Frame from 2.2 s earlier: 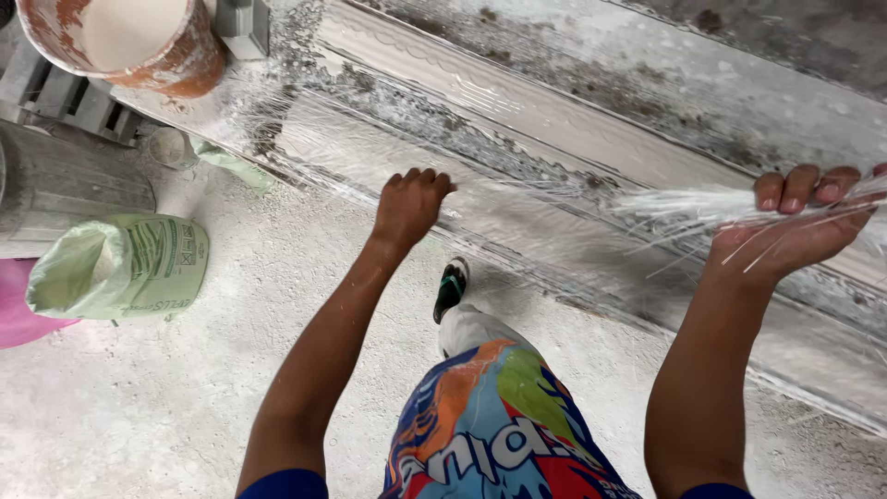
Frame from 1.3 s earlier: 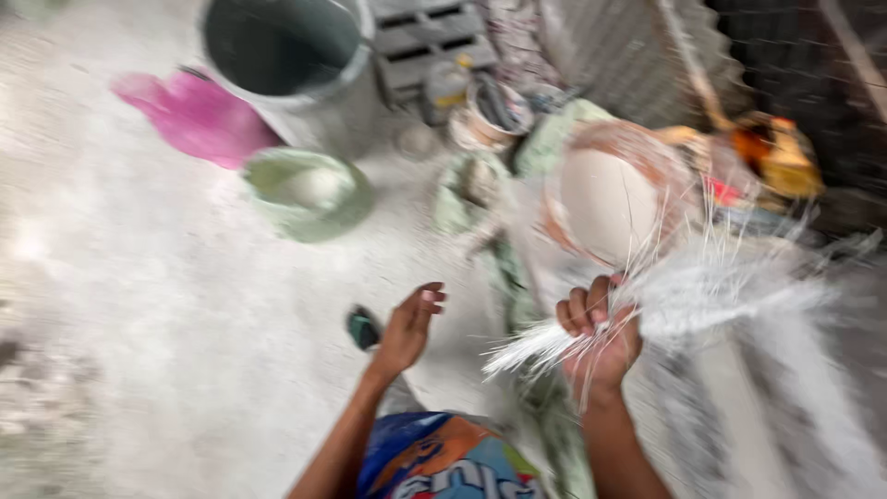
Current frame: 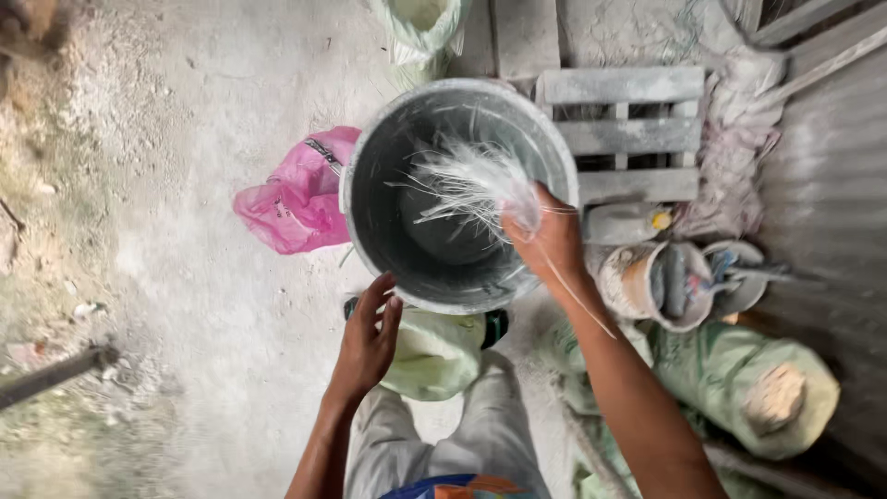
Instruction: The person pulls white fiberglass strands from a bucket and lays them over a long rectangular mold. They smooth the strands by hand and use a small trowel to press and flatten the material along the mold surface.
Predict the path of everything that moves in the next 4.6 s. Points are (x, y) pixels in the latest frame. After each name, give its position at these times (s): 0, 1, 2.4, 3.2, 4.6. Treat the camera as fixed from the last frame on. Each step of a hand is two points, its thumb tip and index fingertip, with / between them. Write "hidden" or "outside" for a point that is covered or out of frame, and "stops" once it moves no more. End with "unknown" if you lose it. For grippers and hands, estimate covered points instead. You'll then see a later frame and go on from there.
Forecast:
bundle of white fiberglass strands: (478, 187) (440, 187) (455, 194) (450, 220) (452, 222)
left hand: (395, 301)/(388, 277) (449, 185)/(440, 174) (441, 222)/(441, 197) (438, 237)/(416, 199) (457, 219)/(457, 214)
right hand: (504, 206)/(515, 177) (517, 315)/(513, 309) (516, 294)/(513, 295) (515, 293)/(512, 294) (539, 374)/(535, 371)

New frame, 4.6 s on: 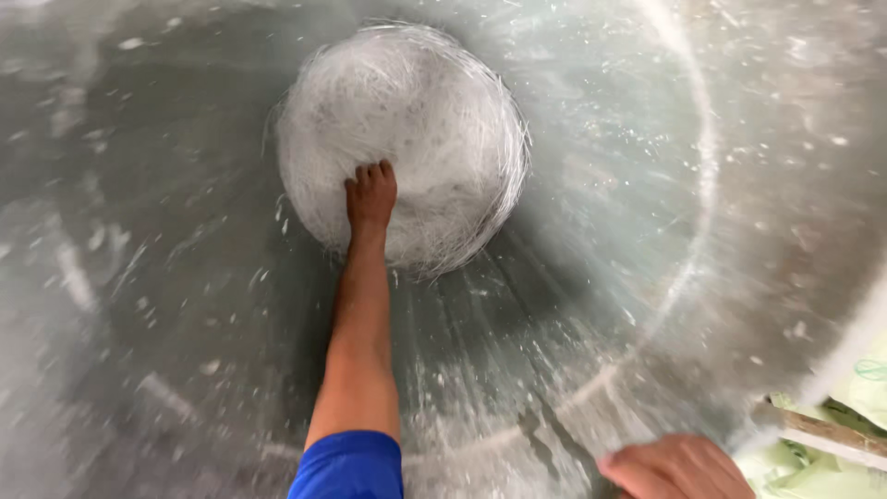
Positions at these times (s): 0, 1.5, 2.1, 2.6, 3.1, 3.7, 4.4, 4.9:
bundle of white fiberglass strands: (381, 164) hidden outside outside outside outside outside outside

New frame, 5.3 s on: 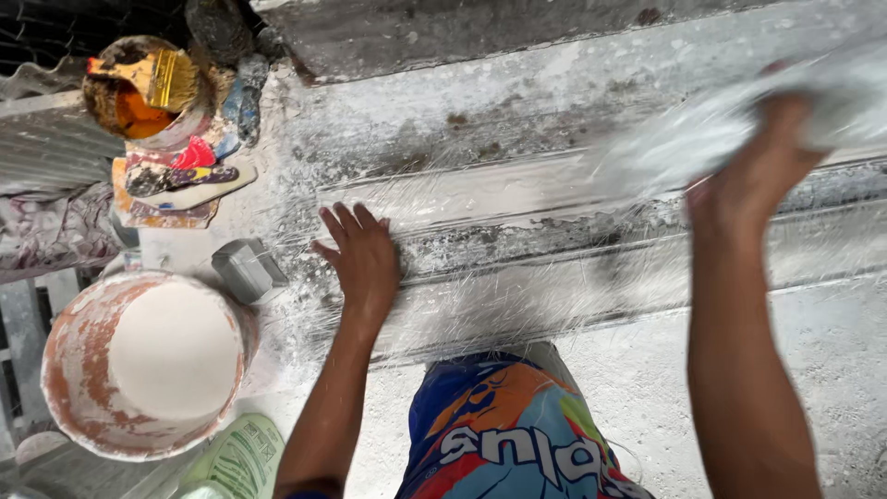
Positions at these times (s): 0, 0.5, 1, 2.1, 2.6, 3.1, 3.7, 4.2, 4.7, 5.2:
bundle of white fiberglass strands: (762, 118) (848, 100) (870, 55) outside (874, 124) (832, 146) outside outside outside outside
left hand: (392, 224)/(370, 201) (444, 207)/(430, 199) (460, 211)/(452, 208) (573, 202)/(571, 202) (644, 212)/(644, 205) (699, 216)/(696, 212) (754, 204)/(755, 203) (802, 203)/(813, 177) (810, 174)/(801, 155) (778, 172)/(765, 158)
right hand: (774, 101)/(782, 99) outside/(878, 71) outside outside outside/(869, 109) (836, 151)/(817, 145) outside outside outside outside

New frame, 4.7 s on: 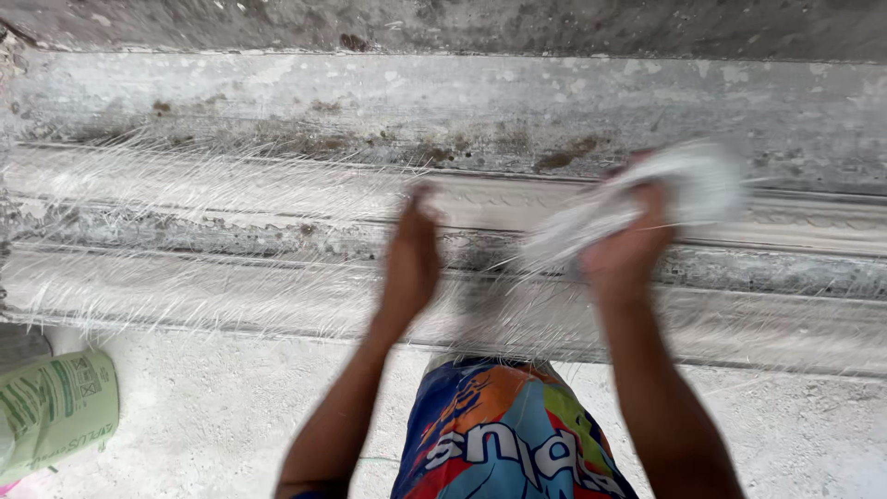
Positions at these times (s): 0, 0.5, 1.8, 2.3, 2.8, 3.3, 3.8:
bundle of white fiberglass strands: (651, 191) (818, 200) (805, 201) (764, 224) (852, 237) outside outside
left hand: (430, 221)/(428, 199) (439, 215)/(431, 198) (640, 265)/(650, 247) (635, 273)/(646, 248) (656, 261)/(662, 244) (671, 252)/(668, 241) (703, 243)/(692, 221)
right hand: (677, 172)/(672, 150) (814, 183)/(799, 157) (846, 181)/(824, 164) (831, 195)/(816, 178) outside/(869, 199) outside outside

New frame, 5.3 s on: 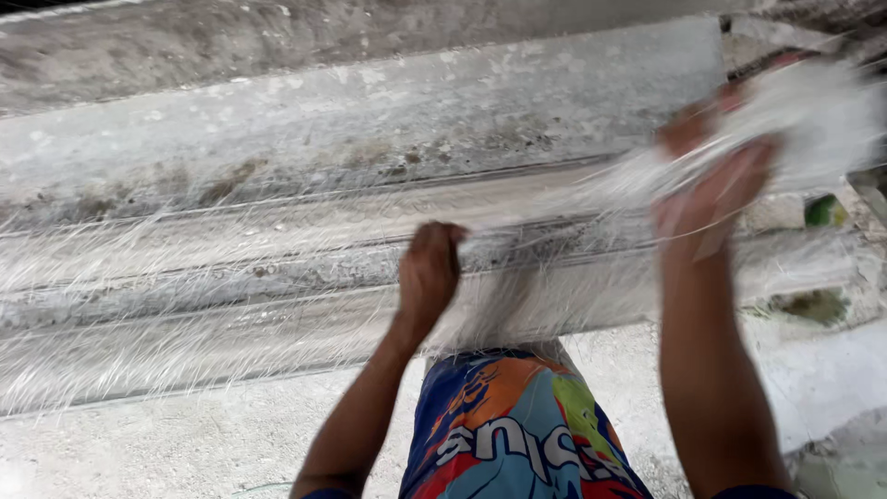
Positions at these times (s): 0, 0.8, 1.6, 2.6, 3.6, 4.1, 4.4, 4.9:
bundle of white fiberglass strands: (769, 128) (857, 125) (765, 159) outside outside outside outside outside
left hand: (448, 234)/(455, 234) (454, 226)/(442, 210) (641, 237)/(646, 225) (646, 208)/(629, 201) (767, 222)/(768, 218) (792, 191)/(776, 173) (736, 186)/(728, 193) (820, 194)/(804, 200)
right hand: (773, 127)/(742, 95) (862, 125)/(834, 88) (791, 132)/(759, 136) outside outside/(874, 121) outside outside outside

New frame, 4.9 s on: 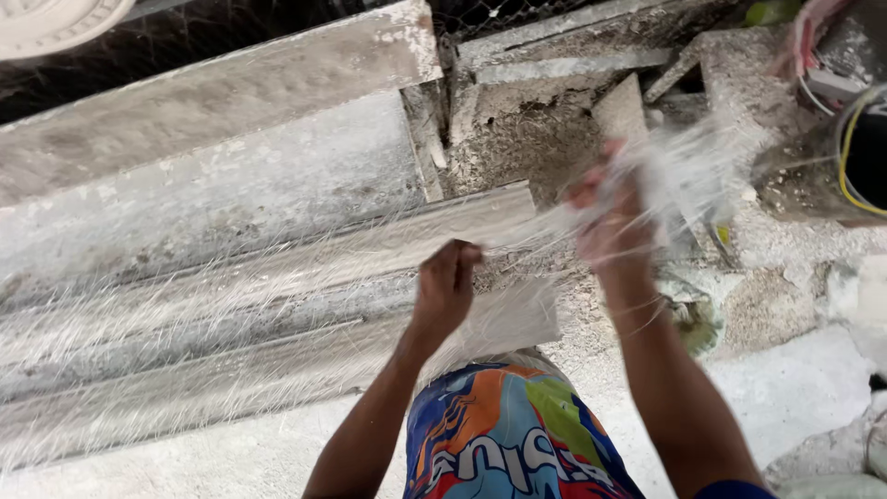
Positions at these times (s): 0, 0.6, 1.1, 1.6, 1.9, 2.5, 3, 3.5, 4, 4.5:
bundle of white fiberglass strands: (658, 180) (726, 166) (653, 201) (846, 187) (793, 166) (585, 144) (573, 127) (203, 263) (99, 227) outside
left hand: (478, 253)/(482, 256) (511, 239)/(517, 239) (532, 242)/(537, 239) (478, 229)/(466, 236) (474, 212)/(465, 220) (408, 256)/(421, 251) (246, 265)/(247, 260) (147, 321)/(141, 298) outside outside
right hand: (636, 167)/(607, 148) (710, 155)/(678, 162) (664, 187)/(638, 165) (840, 167)/(815, 159) (768, 158)/(744, 145) (556, 136)/(560, 136) (579, 111)/(560, 116) (201, 258)/(187, 252) (73, 186)/(86, 209) outside

